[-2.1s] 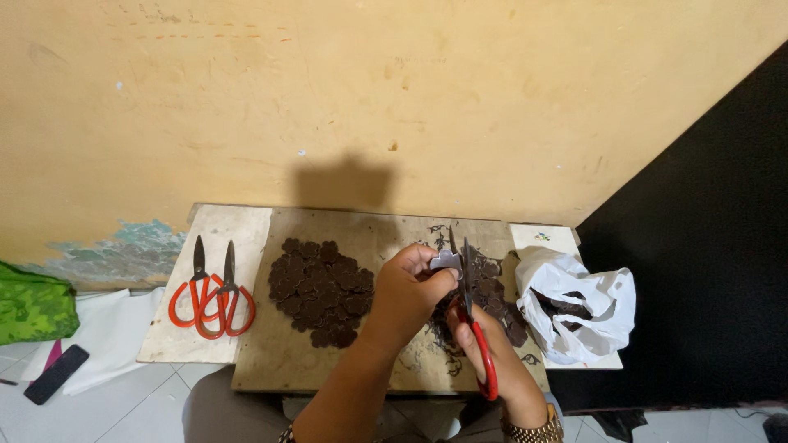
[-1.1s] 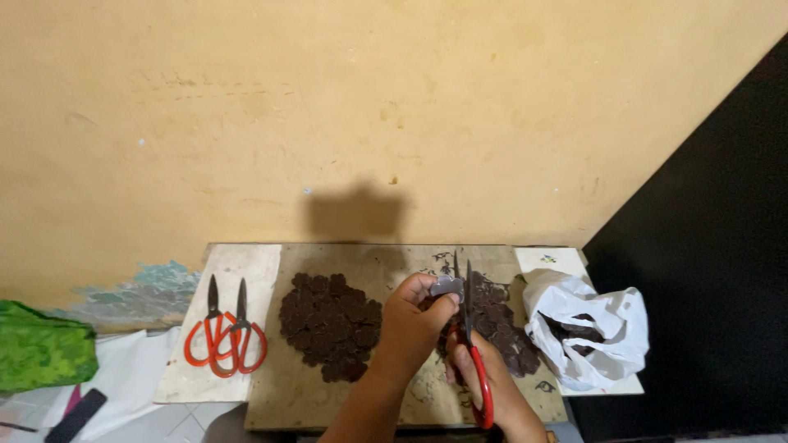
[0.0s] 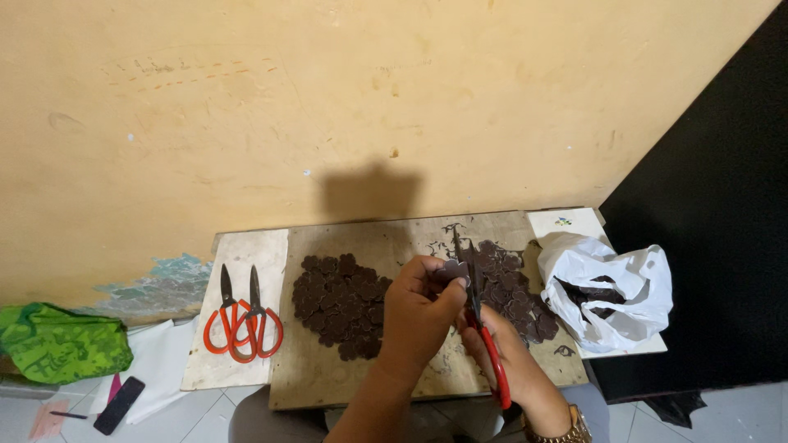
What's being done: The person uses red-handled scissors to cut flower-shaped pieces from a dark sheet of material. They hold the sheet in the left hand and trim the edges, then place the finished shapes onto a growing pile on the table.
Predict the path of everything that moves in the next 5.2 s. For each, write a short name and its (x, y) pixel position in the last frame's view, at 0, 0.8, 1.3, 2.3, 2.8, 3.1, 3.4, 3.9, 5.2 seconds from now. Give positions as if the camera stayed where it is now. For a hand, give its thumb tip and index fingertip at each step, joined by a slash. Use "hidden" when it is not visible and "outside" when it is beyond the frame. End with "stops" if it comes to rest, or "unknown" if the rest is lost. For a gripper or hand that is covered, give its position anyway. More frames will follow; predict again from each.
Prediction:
red-handled scissors: (480, 322) (484, 324) (484, 326) stops
dark brown flower cutout: (453, 272) (452, 274) (453, 273) (457, 275) (464, 281) (467, 282) (468, 285) (480, 294) (464, 291)
left hand: (459, 282)/(453, 275) (459, 285)/(450, 282) (457, 282)/(446, 277) (462, 288)/(455, 282) (466, 292)/(462, 292) (467, 293)/(465, 288) (470, 295)/(465, 294) (478, 307)/(476, 302) (466, 291)/(463, 288)
right hand: (460, 329)/(456, 327) (468, 333)/(475, 343) (468, 334)/(478, 348) (471, 332)/(469, 340) (474, 337)/(460, 333) (480, 341)/(465, 339) (476, 339)/(463, 334) (482, 338)/(474, 338) (472, 334)/(470, 339)

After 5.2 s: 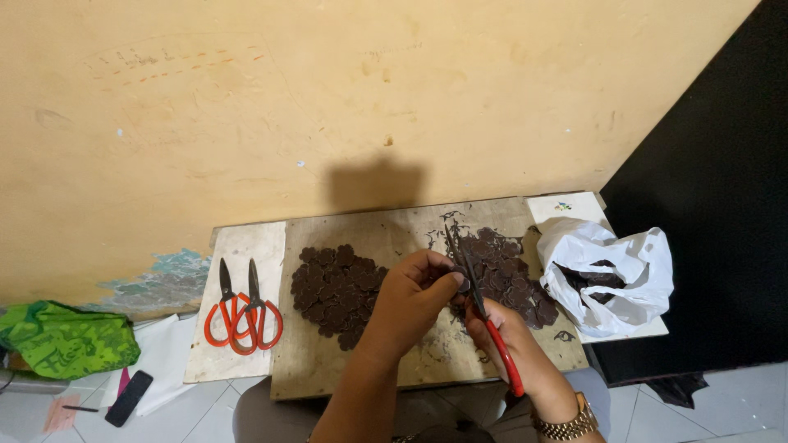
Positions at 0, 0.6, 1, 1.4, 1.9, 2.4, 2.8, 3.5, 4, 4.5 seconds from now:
red-handled scissors: (484, 314) (485, 313) (506, 307) (507, 303) (501, 319) (539, 315) (542, 317) (504, 325) (509, 326) (546, 297)
dark brown flower cutout: (457, 277) (448, 269) (466, 283) (475, 283) (337, 285) hidden hidden hidden hidden hidden
dark sheet with flower outlines: hidden hidden hidden hidden hidden hidden hidden (477, 309) (485, 304) (505, 271)
left hand: (458, 277)/(455, 274) (455, 275)/(458, 269) (437, 263)/(479, 272) (470, 284)/(480, 280) (356, 279)/(322, 271) (459, 344)/(438, 301) (501, 295)/(489, 273) (479, 290)/(472, 290) (494, 314)/(479, 300) (497, 281)/(493, 280)
right hand: (466, 320)/(465, 325) (464, 320)/(468, 327) (492, 308)/(480, 322) (496, 307)/(483, 322) (480, 326)/(487, 341) (518, 318)/(524, 333) (522, 316)/(527, 329) (499, 334)/(513, 340) (498, 332)/(514, 343) (524, 299)/(524, 306)

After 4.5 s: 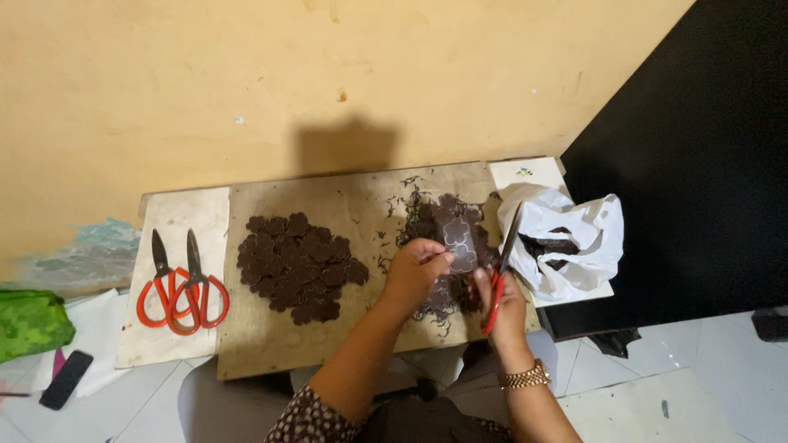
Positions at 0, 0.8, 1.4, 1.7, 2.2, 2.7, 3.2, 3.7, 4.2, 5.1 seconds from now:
red-handled scissors: (500, 271) (534, 242) (514, 233) (482, 268) (481, 272) (483, 271) (474, 271) (472, 271) (468, 281) (468, 282)
dark sheet with flower outlines: (459, 245) (444, 240) (448, 171) (444, 186) (440, 207) (440, 208) (430, 205) (428, 200) (428, 207) (431, 214)
left hand: (451, 256)/(448, 254) (410, 240)/(412, 235) (451, 190)/(453, 174) (461, 215)/(461, 204) (460, 227)/(468, 232) (457, 227)/(467, 216) (445, 227)/(448, 210) (444, 228)/(445, 211) (440, 239)/(438, 215) (442, 246)/(439, 218)
right hand: (478, 273)/(478, 279) (466, 257)/(485, 256) (466, 249)/(473, 250) (446, 282)/(450, 269) (453, 282)/(450, 277) (470, 275)/(450, 276) (463, 278)/(448, 275) (457, 280)/(449, 286) (453, 292)/(439, 280) (454, 291)/(455, 302)

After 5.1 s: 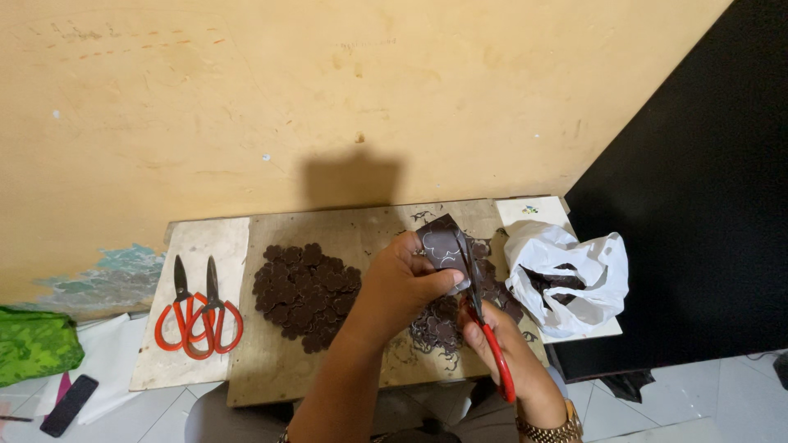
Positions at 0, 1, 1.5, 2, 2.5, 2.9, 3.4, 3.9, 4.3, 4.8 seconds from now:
red-handled scissors: (479, 314) (489, 315) (492, 315) (491, 317) (496, 307) (497, 308) (488, 309) (481, 310) stops
dark sheet with flower outlines: (446, 249) (457, 262) (461, 261) (460, 264) (464, 272) (465, 273) (448, 262) (440, 253) (438, 248) (443, 244)
left hand: (456, 279)/(452, 252) (465, 282)/(466, 268) (428, 253)/(455, 273) (473, 282)/(473, 279) (475, 283)/(476, 270) (477, 283)/(479, 274) (461, 276)/(461, 259) (453, 271)/(455, 260) stops
right hand: (466, 322)/(467, 334) (482, 328)/(458, 321) (490, 328)/(466, 338) (486, 329)/(453, 318) (488, 314)/(463, 315) (489, 315)/(463, 311) (477, 318)/(465, 323) (470, 318)/(464, 327) (465, 319)/(462, 327) (464, 321)/(456, 322)

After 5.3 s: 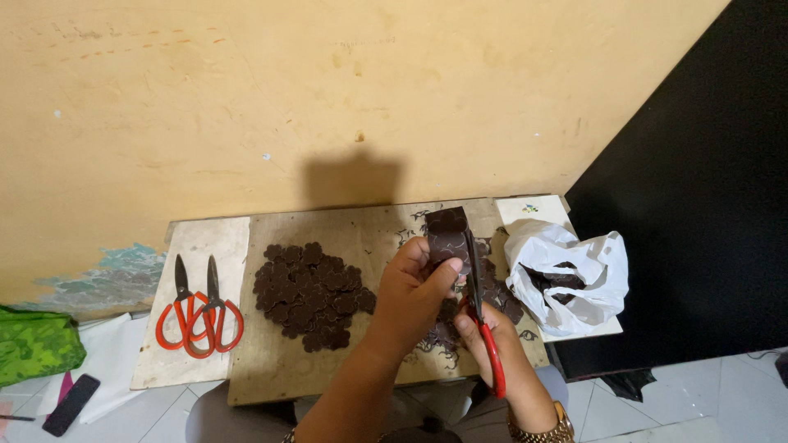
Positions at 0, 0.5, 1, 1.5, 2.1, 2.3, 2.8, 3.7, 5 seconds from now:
dark sheet with flower outlines: (448, 239) (450, 250) (453, 250) (460, 255) (462, 256) (464, 256) (465, 260) (469, 260) (454, 263)
left hand: (454, 265)/(453, 254) (458, 280)/(451, 259) (455, 280)/(447, 265) (452, 285)/(442, 272) (448, 282)/(437, 257) (448, 283)/(434, 254) (450, 287)/(435, 257) (458, 286)/(446, 268) (463, 284)/(463, 281)
right hand: (459, 318)/(451, 314) (464, 324)/(457, 331) (465, 323)/(465, 338) (463, 334)/(463, 338) (464, 329)/(465, 341) (464, 329)/(466, 342) (466, 334)/(463, 342) (471, 335)/(455, 339) (477, 320)/(457, 328)

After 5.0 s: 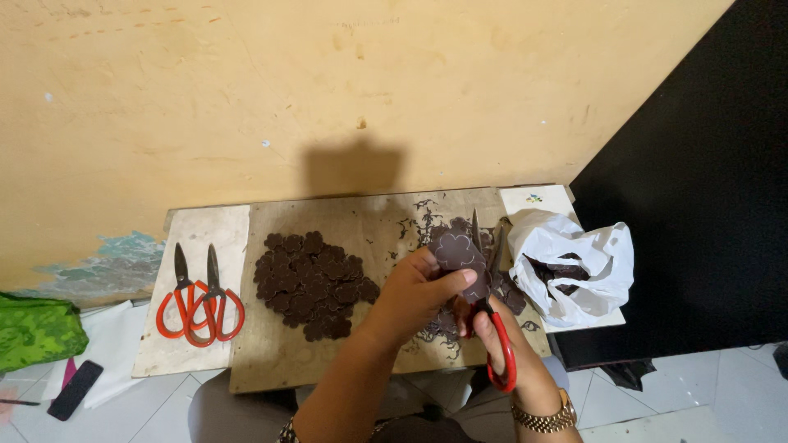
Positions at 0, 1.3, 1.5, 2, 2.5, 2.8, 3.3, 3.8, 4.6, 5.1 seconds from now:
red-handled scissors: (489, 306) (479, 307) (479, 307) (477, 307) (476, 305) (475, 307) (473, 310) (478, 304) (462, 280) (459, 284)
dark sheet with flower outlines: (459, 256) (451, 251) (451, 251) (451, 251) (456, 246) (459, 246) (460, 248) (468, 242) (451, 234) (448, 239)
left hand: (469, 277)/(469, 274) (450, 268)/(457, 259) (451, 267)/(455, 262) (452, 269)/(451, 269) (455, 269)/(452, 262) (453, 272)/(447, 256) (448, 271)/(440, 250) (452, 262)/(453, 254) (434, 243)/(440, 243) (428, 248)/(433, 249)
right hand: (482, 314)/(462, 322) (465, 314)/(466, 325) (465, 314)/(466, 326) (467, 318)/(448, 306) (460, 312)/(448, 306) (458, 314)/(464, 328) (454, 318)/(451, 326) (456, 307)/(449, 312) (447, 285)/(445, 296) (448, 293)/(450, 307)

